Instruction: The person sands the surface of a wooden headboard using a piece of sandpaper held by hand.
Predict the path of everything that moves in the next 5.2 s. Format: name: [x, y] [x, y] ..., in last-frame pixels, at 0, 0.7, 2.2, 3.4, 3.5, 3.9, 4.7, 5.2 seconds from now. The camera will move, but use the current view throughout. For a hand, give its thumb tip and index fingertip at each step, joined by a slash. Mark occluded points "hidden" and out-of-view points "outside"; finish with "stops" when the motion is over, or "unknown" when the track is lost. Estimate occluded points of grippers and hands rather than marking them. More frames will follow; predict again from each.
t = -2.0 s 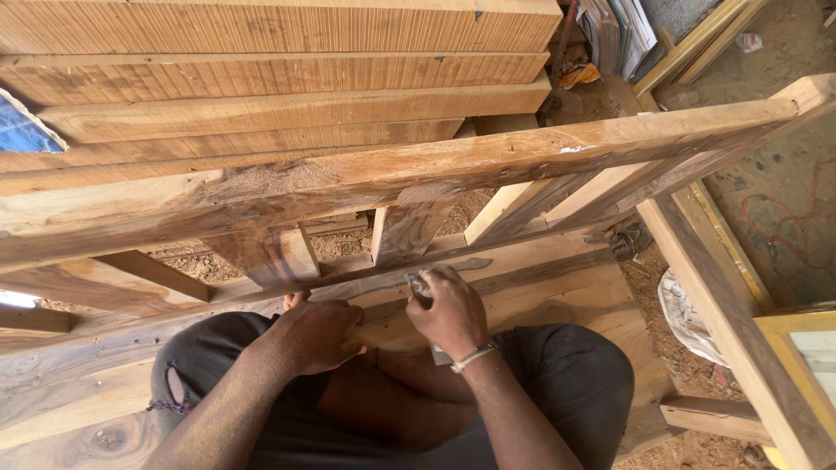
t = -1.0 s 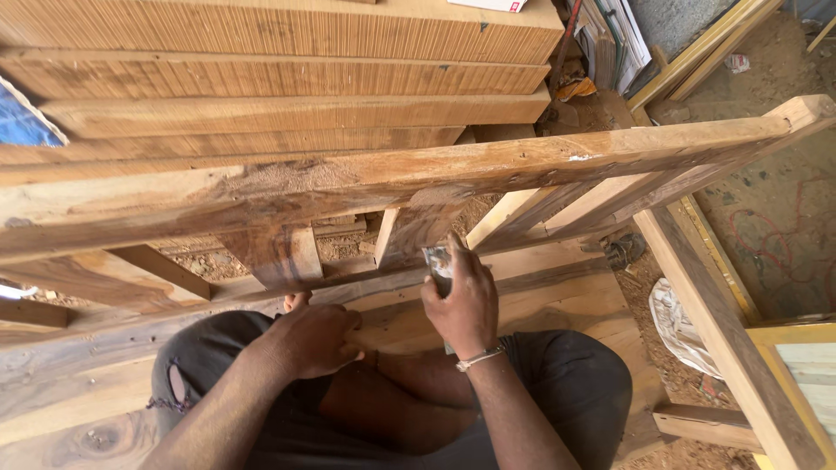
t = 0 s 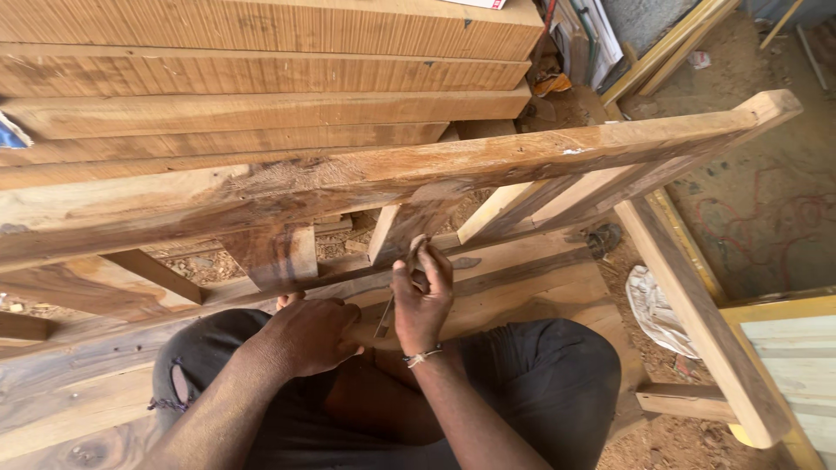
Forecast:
flat metal putty scraper blade: [398, 291] [407, 278] [437, 272] [484, 265] [483, 265] [489, 280] [417, 264] [418, 282]
left hand: [358, 350]/[346, 329] [356, 348]/[346, 323] [354, 347]/[342, 325] [390, 297]/[432, 246] [403, 290]/[436, 233] [407, 335]/[401, 303] [393, 366]/[390, 332] [389, 376]/[381, 340]
right hand: [400, 264]/[414, 243] [395, 269]/[411, 243] [432, 279]/[414, 268] [480, 277]/[464, 244] [476, 275]/[462, 246] [516, 263]/[475, 228] [402, 256]/[411, 226] [414, 253]/[431, 223]

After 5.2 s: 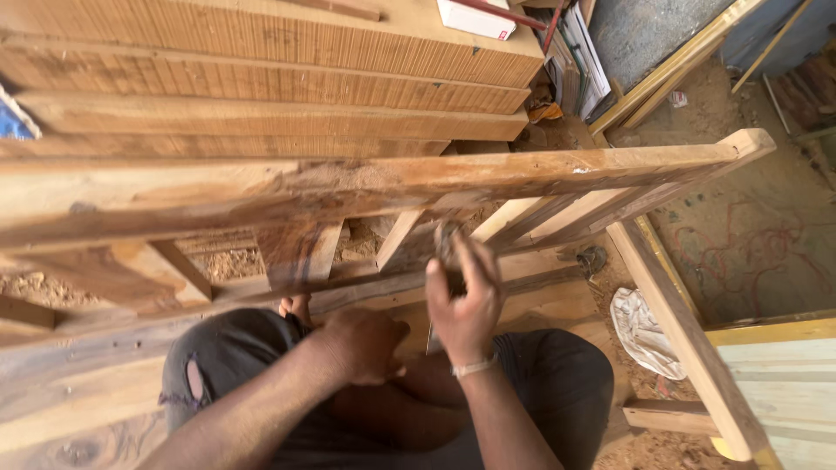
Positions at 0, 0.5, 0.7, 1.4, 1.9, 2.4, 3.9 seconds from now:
flat metal putty scraper blade: [440, 287] [419, 297] [438, 277] [389, 297] [398, 313] [425, 320] [415, 315]
left hand: [404, 374]/[396, 341] [355, 295]/[339, 281] [357, 304]/[348, 288] [369, 338]/[371, 329] [386, 315]/[386, 315] [398, 287]/[395, 267] [391, 290]/[389, 273]
right hand: [440, 261]/[456, 235] [407, 271]/[424, 247] [432, 258]/[454, 232] [378, 286]/[395, 257] [386, 287]/[394, 273] [448, 299]/[426, 294] [428, 289]/[410, 289]

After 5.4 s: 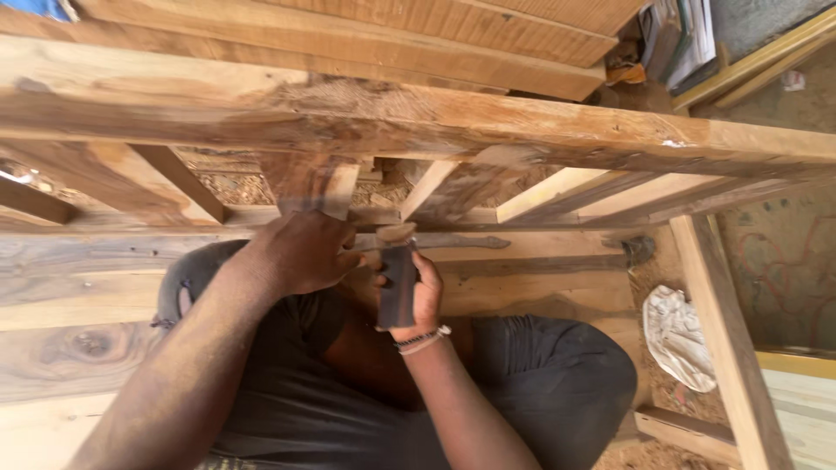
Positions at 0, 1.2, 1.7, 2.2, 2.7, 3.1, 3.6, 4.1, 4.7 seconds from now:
flat metal putty scraper blade: [396, 281] [469, 309] [620, 249] [645, 236] [637, 218] [683, 215] [672, 242] [693, 233] [685, 226]
left hand: [360, 258]/[344, 249] [353, 287]/[351, 269] [361, 292]/[366, 267] [355, 289]/[360, 263] [450, 343]/[465, 311] [673, 218]/[655, 205] [698, 118]/[672, 113] [733, 104]/[670, 111] [696, 113]/[646, 119]
right hand: [418, 251]/[393, 250] [489, 286]/[464, 266] [603, 234]/[645, 200] [651, 225]/[700, 211] [617, 210]/[660, 186] [695, 199]/[705, 176] [690, 214]/[688, 186] [671, 234]/[724, 199] [682, 217]/[709, 194]

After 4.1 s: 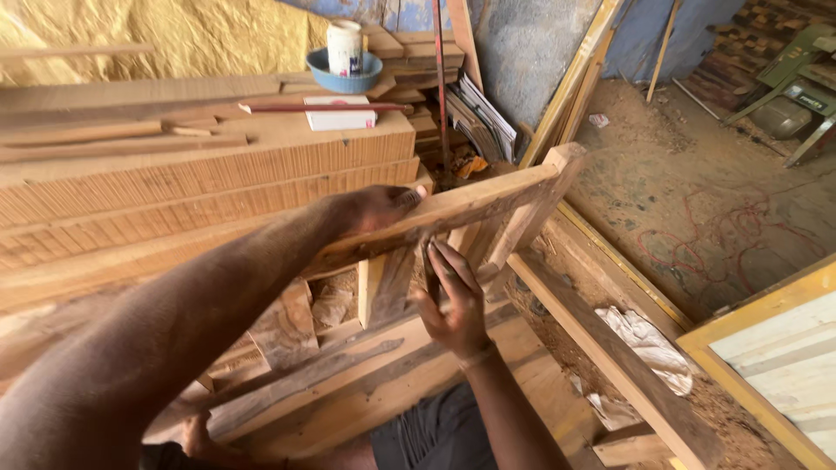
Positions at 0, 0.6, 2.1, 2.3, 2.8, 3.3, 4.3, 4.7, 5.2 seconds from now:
flat metal putty scraper blade: [431, 278] [452, 271] [405, 292] [449, 271] [431, 265] [414, 290] [459, 265] [449, 272] [423, 277]
left hand: [425, 189]/[417, 201] [422, 198]/[417, 209] [420, 189]/[412, 226] [416, 182]/[414, 216] [419, 188]/[411, 219] [422, 199]/[411, 217] [417, 192]/[415, 211] [423, 190]/[413, 214] [423, 190]/[423, 188]
right hand: [420, 285]/[433, 249] [445, 266]/[454, 243] [401, 273]/[398, 246] [443, 258]/[437, 235] [414, 263]/[437, 232] [411, 287]/[420, 258] [448, 257]/[448, 235] [442, 248]/[441, 232] [413, 271]/[418, 243]

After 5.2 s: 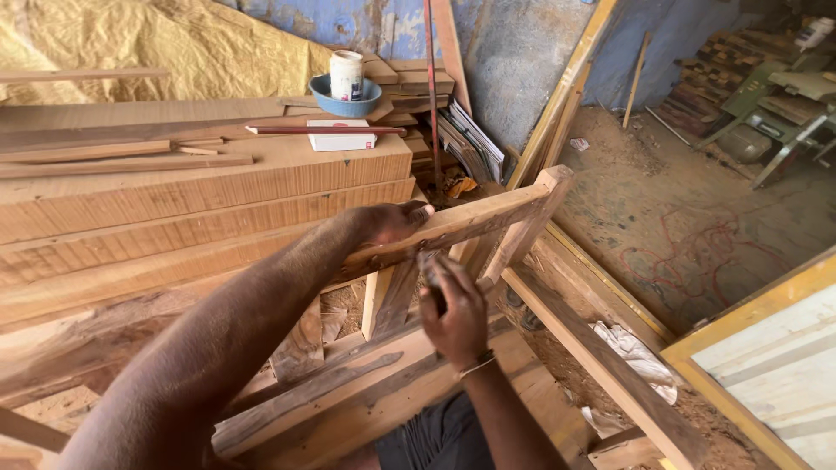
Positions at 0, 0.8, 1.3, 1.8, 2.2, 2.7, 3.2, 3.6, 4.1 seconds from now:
flat metal putty scraper blade: [434, 290] [423, 284] [434, 289] [435, 284] [435, 285] [443, 282] [432, 298] [418, 385] [414, 383]
left hand: [432, 209]/[430, 207] [424, 200]/[417, 219] [432, 203]/[430, 232] [433, 198]/[432, 230] [435, 203]/[431, 217] [436, 207]/[431, 235] [428, 205]/[425, 191] [365, 468]/[376, 442] outside
right hand: [425, 284]/[430, 258] [422, 256]/[428, 239] [425, 283]/[439, 253] [433, 268]/[438, 244] [424, 278]/[433, 254] [437, 258]/[443, 241] [426, 281]/[426, 265] [417, 358]/[410, 344] [430, 357]/[425, 350]

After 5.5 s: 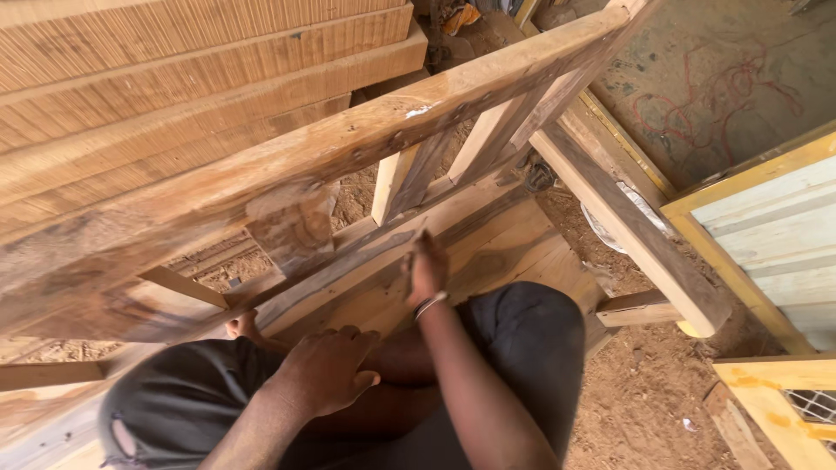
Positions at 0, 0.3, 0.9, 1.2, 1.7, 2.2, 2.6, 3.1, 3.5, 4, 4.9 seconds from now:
flat metal putty scraper blade: [413, 268] [407, 253] [389, 252] [403, 261] [367, 275] [414, 238] [405, 246] [399, 266] [397, 263] [385, 271] [396, 266]
right hand: [419, 233]/[413, 231] [414, 221]/[408, 216] [379, 246]/[383, 226] [391, 252]/[404, 226] [358, 260]/[371, 242] [405, 243]/[414, 213] [396, 248]/[402, 223] [390, 255]/[380, 238] [387, 251]/[392, 226] [376, 272]/[384, 243] [388, 250]/[392, 234]

